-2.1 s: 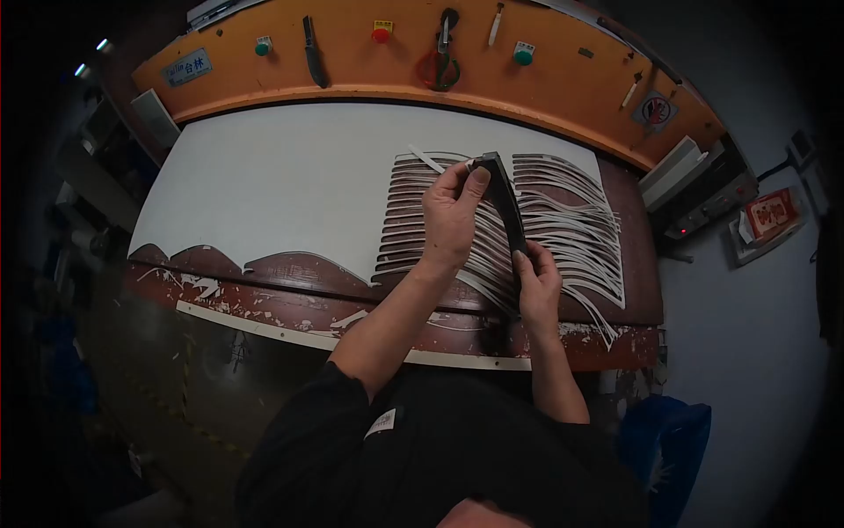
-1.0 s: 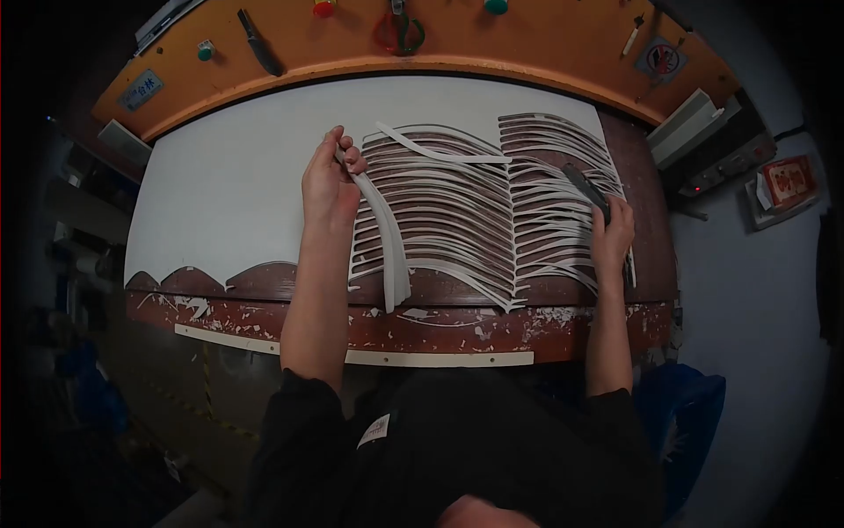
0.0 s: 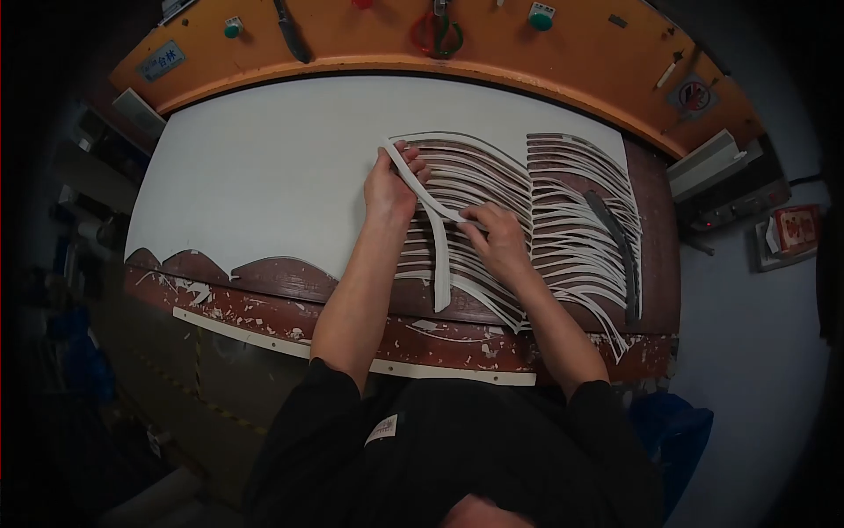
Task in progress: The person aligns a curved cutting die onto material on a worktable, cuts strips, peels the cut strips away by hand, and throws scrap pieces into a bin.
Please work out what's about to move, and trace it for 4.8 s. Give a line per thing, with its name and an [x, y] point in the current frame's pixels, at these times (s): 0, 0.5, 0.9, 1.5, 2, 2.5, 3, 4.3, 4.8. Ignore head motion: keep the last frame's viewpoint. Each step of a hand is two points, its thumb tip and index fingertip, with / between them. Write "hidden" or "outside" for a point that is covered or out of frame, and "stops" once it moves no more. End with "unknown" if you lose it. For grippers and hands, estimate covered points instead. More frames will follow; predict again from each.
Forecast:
bunch of curved white strips: [439, 235] [398, 230] [391, 219] [389, 222] [390, 221] [391, 222] [402, 222] [688, 435] hidden
single curved white strip: [419, 189] [435, 205] [443, 208] [441, 207] [442, 205] [441, 206] [431, 191] hidden hidden
single curved white strip: [464, 139] [464, 139] [466, 139] [466, 140] [467, 142] [460, 136] [521, 101] hidden hidden
left hand: [375, 146]/[405, 142] [400, 125]/[409, 135] [420, 132]/[413, 138] [415, 130]/[414, 137] [418, 132]/[410, 136] [415, 129]/[411, 135] [367, 109]/[390, 110] [584, 342]/[586, 321] [502, 323]/[497, 308]
right hand: [463, 227]/[466, 215] [515, 162]/[513, 158] [510, 165]/[513, 163] [507, 174]/[511, 173] [507, 174]/[510, 172] [488, 160]/[495, 156] [491, 162]/[498, 161] [673, 463]/[675, 462] [643, 432]/[650, 428]

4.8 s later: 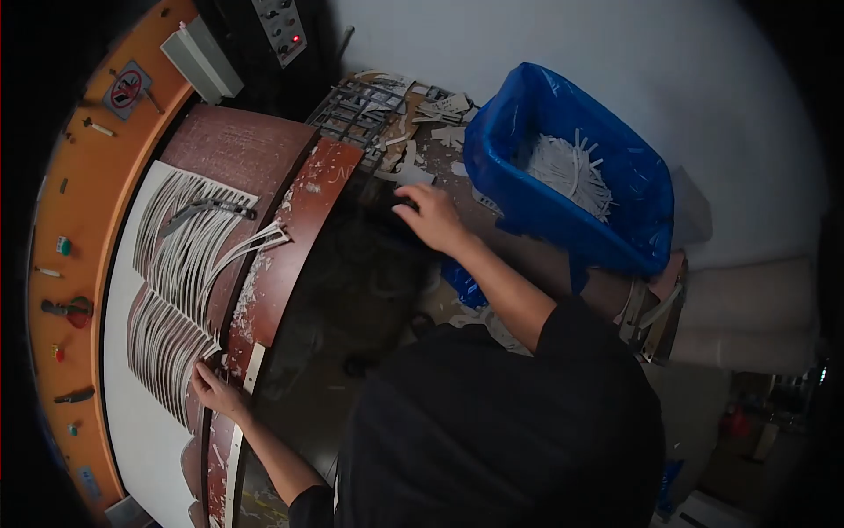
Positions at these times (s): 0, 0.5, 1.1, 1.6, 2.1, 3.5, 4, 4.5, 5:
curved black cutting die: [204, 206] [204, 206] [193, 202] [119, 305] [120, 327] [120, 321] stops
left hand: [199, 365]/[200, 358] [200, 379]/[198, 373] [142, 397]/[138, 394] [131, 377]/[126, 373] [127, 372]/[124, 374] [126, 366]/[123, 370] stops
right hand: [397, 208]/[400, 194] [224, 263]/[220, 241] [224, 201]/[228, 184] [129, 292]/[126, 282] [128, 302]/[122, 293] [141, 283]/[134, 277] [141, 288]/[134, 277] [143, 286]/[135, 276] [181, 321]/[175, 314]

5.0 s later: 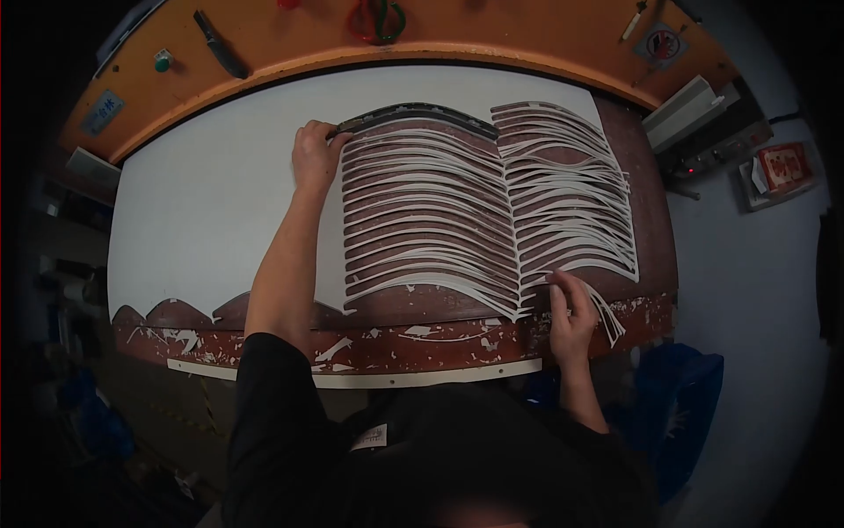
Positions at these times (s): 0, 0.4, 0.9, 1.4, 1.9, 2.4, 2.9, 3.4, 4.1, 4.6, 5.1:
curved black cutting die: [415, 110] [422, 109] [418, 109] [415, 112] [415, 112] [415, 112] [415, 112] [415, 112] [415, 112] [396, 105] [445, 200]
large white partly cut sheet: [343, 191] [343, 191] [343, 191] [342, 195] [335, 205] [335, 213] [335, 213] [338, 209] [344, 191] stops
left hand: [346, 136]/[335, 132] [348, 134]/[335, 131] [345, 137]/[333, 132] [343, 150]/[329, 134] [378, 237]/[368, 219] [376, 238]/[366, 219] [371, 236]/[362, 222] [374, 234]/[363, 219] [374, 236]/[364, 220] [372, 236]/[363, 218] [376, 179]/[375, 146]
right hand: [557, 287]/[558, 271] [515, 336]/[514, 327] [510, 334]/[508, 328] [513, 334]/[513, 329] [511, 339]/[512, 333] [539, 226]/[535, 208] [514, 202]/[510, 192] [489, 385]/[492, 376] [470, 160]/[475, 137] [444, 115]/[451, 98] [478, 233]/[475, 219]

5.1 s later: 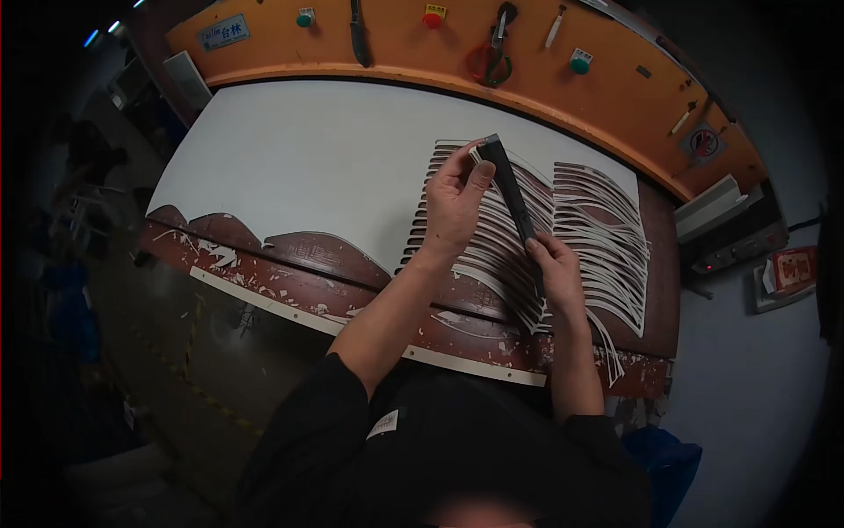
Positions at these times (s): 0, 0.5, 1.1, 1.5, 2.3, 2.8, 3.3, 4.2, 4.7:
curved black cutting die: [516, 205] [533, 239] [614, 257] [615, 268] stops
bunch of curved white strips: [476, 156] [525, 234] [435, 230] [437, 222] [441, 220] [437, 218] [433, 226] [585, 384] [665, 509]
single curved white strip: hidden [493, 145] [493, 145] [493, 145] [499, 138] [491, 140] [529, 92] hidden hidden
left hand: [490, 161]/[490, 144] [487, 161]/[509, 170] [386, 146]/[403, 145] [413, 160]/[422, 165] [418, 161]/[425, 165] [416, 161]/[424, 166] [402, 157]/[413, 160] [514, 269]/[534, 263] [525, 300]/[524, 290]
right hand: [528, 242]/[526, 235] [533, 282]/[529, 272] [626, 285]/[636, 283] [530, 162]/[530, 155] [521, 160]/[524, 161] [517, 163]/[520, 163] [548, 142]/[549, 139] [565, 396]/[551, 394] [646, 490]/[638, 481]

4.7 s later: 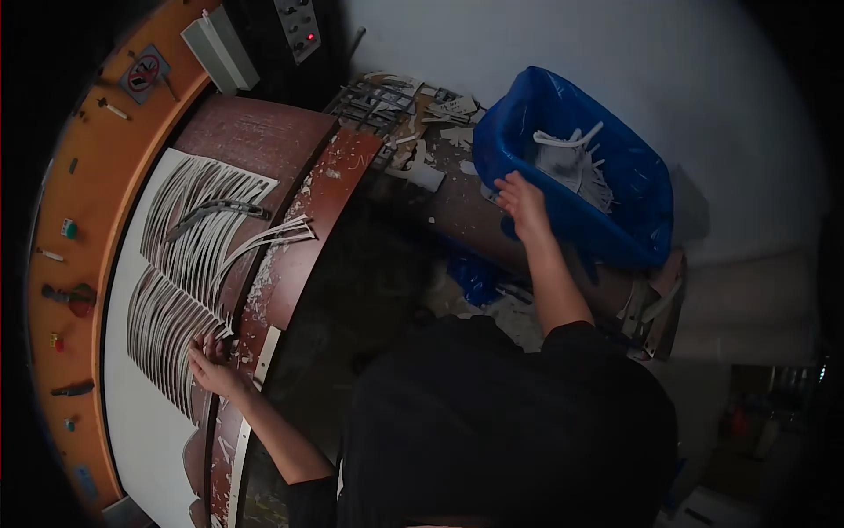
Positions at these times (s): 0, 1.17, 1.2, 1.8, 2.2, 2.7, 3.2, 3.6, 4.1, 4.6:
curved black cutting die: [218, 206] [210, 203] [207, 203] [125, 290] [126, 307] [128, 298] stops
left hand: [190, 349]/[194, 338] [144, 387]/[141, 383] [142, 383]/[138, 380] [128, 357]/[125, 355] stops
right hand: [516, 171]/[505, 176] [226, 209]/[232, 189] [225, 207]/[230, 188] [128, 283]/[126, 271] [130, 290]/[126, 280] [141, 272]/[138, 260] [145, 267]/[139, 260] [148, 267]/[141, 258] [196, 298]/[189, 288] [235, 341]/[232, 338]

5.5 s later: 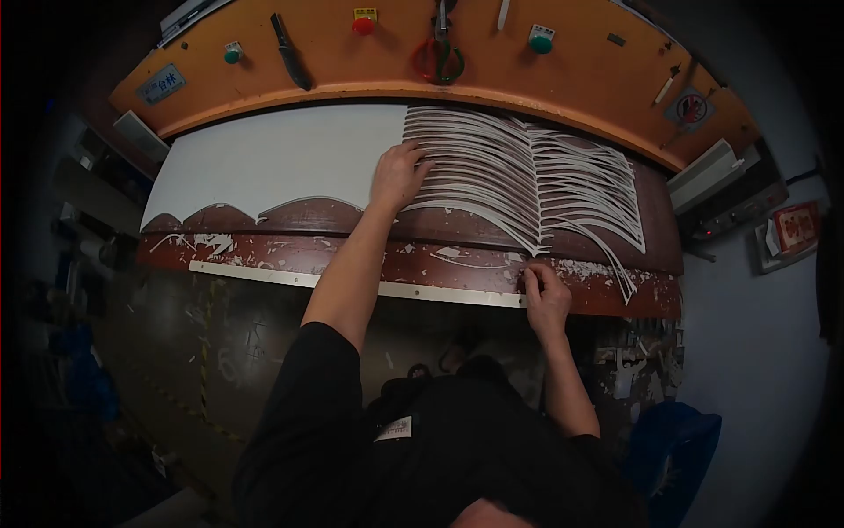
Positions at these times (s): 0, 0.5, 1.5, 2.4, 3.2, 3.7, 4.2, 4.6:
curved black cutting die: hidden hidden hidden [453, 90] [505, 129] [549, 153] [591, 162] [603, 172]
bunch of curved white strips: hidden hidden hidden hidden hidden [465, 146] [419, 157] [425, 159]
left hand: [429, 164]/[422, 154] [425, 158]/[419, 152] [426, 162]/[419, 155] [426, 159]/[420, 152] [475, 82]/[479, 81] [386, 90]/[404, 89] [360, 110]/[373, 115] [369, 112]/[378, 118]
right hand: [529, 272]/[531, 269] [542, 54]/[544, 56] [508, 298]/[513, 292] [488, 101]/[491, 91] [522, 178]/[522, 176] [543, 187]/[541, 181] [609, 177]/[617, 171] [496, 104]/[497, 104]

